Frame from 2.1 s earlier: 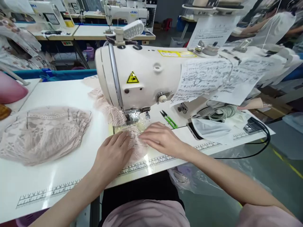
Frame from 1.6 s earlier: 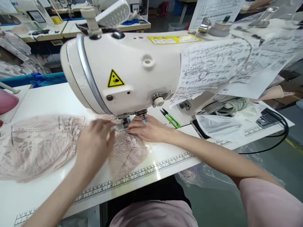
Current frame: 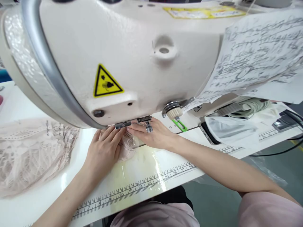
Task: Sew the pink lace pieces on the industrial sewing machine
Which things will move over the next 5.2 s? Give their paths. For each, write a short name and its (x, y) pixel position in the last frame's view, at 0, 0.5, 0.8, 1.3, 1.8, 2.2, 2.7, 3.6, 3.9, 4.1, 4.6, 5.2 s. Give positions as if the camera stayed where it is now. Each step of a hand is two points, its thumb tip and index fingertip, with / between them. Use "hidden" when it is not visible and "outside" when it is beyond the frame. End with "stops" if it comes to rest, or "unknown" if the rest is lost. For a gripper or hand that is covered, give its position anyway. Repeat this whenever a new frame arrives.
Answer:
pink lace piece: (127, 144) (125, 143) (117, 141) (118, 137) (126, 141) (124, 147) (122, 147) (123, 145) (124, 144) (125, 142) (126, 142) (121, 141)
left hand: (119, 140)/(125, 127) (118, 142)/(125, 129) (119, 168)/(117, 151) (102, 154)/(110, 154) (108, 144)/(120, 142) (115, 143)/(124, 133) (115, 146)/(124, 131) (116, 145)/(125, 130) (117, 144)/(126, 129) (118, 143)/(126, 129) (117, 143)/(127, 130) (111, 142)/(121, 131)
right hand: (137, 130)/(129, 130) (140, 129)/(130, 132) (140, 140)/(132, 147) (131, 149)/(133, 150) (130, 142)/(125, 133) (133, 131)/(130, 135) (132, 135)/(126, 139) (133, 130)/(131, 135) (133, 129)/(131, 133) unknown

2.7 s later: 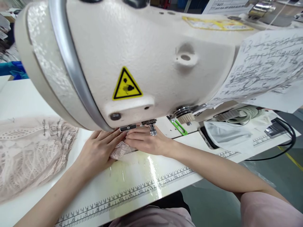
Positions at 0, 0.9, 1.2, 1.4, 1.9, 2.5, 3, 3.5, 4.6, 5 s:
pink lace piece: (121, 149) (123, 147) (124, 146) (125, 145) (125, 144) (120, 144) (119, 143) (122, 142) (124, 141) (126, 140)
left hand: (115, 148)/(125, 133) (116, 147)/(126, 132) (118, 146)/(127, 131) (118, 145)/(127, 131) (118, 145)/(128, 132) (112, 144)/(122, 133) (112, 143)/(121, 132) (117, 144)/(122, 132) (119, 143)/(122, 131) (122, 143)/(123, 131)
right hand: (134, 137)/(127, 141) (135, 133)/(132, 137) (135, 132)/(132, 135) unknown

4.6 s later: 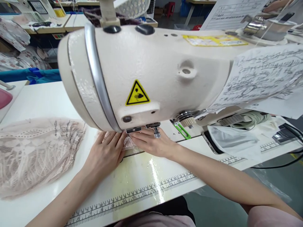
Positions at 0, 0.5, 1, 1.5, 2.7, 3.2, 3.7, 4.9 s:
pink lace piece: (129, 143) (130, 142) (130, 140) (130, 142) (122, 138) (121, 139) (122, 139) (126, 147)
left hand: (124, 144)/(127, 133) (126, 144)/(128, 133) (127, 144)/(128, 134) (122, 145)/(128, 142) (122, 149)/(123, 151) (125, 151)/(124, 154) (124, 151)/(123, 157) (127, 155)/(131, 135)

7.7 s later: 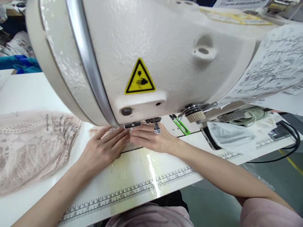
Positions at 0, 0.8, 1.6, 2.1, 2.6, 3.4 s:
pink lace piece: (126, 139) (122, 133) (112, 128) (112, 128) hidden hidden
left hand: (122, 142)/(130, 136) (119, 139)/(123, 136) (122, 139)/(128, 130) (122, 138)/(128, 129) (123, 136)/(122, 129) (125, 138)/(125, 128)
right hand: (136, 136)/(133, 137) (136, 135)/(129, 137) (141, 128)/(129, 129) unknown

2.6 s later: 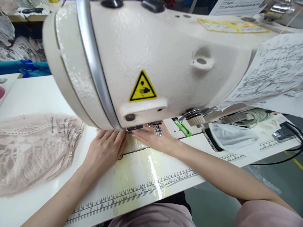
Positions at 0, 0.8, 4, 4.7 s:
pink lace piece: (37, 151) (37, 151) hidden (129, 166)

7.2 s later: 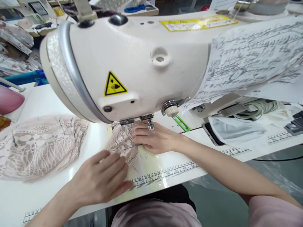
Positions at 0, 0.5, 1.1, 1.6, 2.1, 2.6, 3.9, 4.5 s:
pink lace piece: (123, 144) (123, 143) (123, 139) (124, 139) (126, 138) (128, 136) (123, 134) (124, 134)
left hand: (130, 175)/(127, 167) (121, 162)/(121, 155) (120, 146)/(126, 146) (123, 148)/(126, 143) (128, 147)/(130, 140) (126, 143)/(130, 136) (120, 139)/(125, 132) (123, 139)/(126, 128)
right hand: (143, 138)/(137, 143) (143, 142)/(141, 148) (135, 142)/(133, 145) unknown

